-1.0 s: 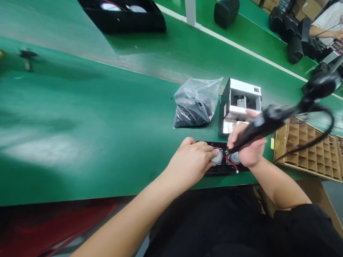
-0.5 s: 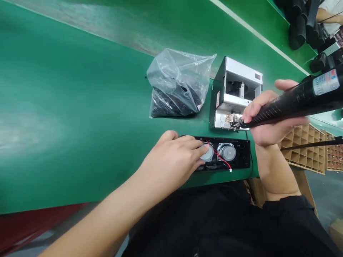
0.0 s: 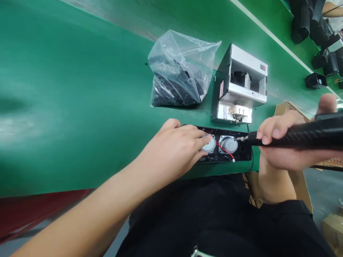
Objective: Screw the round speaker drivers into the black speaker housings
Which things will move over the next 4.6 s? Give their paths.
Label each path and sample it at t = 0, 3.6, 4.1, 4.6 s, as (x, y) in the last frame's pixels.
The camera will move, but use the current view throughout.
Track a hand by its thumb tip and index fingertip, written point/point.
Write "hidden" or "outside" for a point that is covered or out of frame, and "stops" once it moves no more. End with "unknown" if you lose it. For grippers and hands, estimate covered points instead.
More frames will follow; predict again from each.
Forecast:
black electric screwdriver: (311, 134) hidden (256, 182) hidden
left hand: (202, 148)/(206, 145) (203, 146)/(200, 156) (203, 147)/(201, 156) (201, 149)/(204, 148)

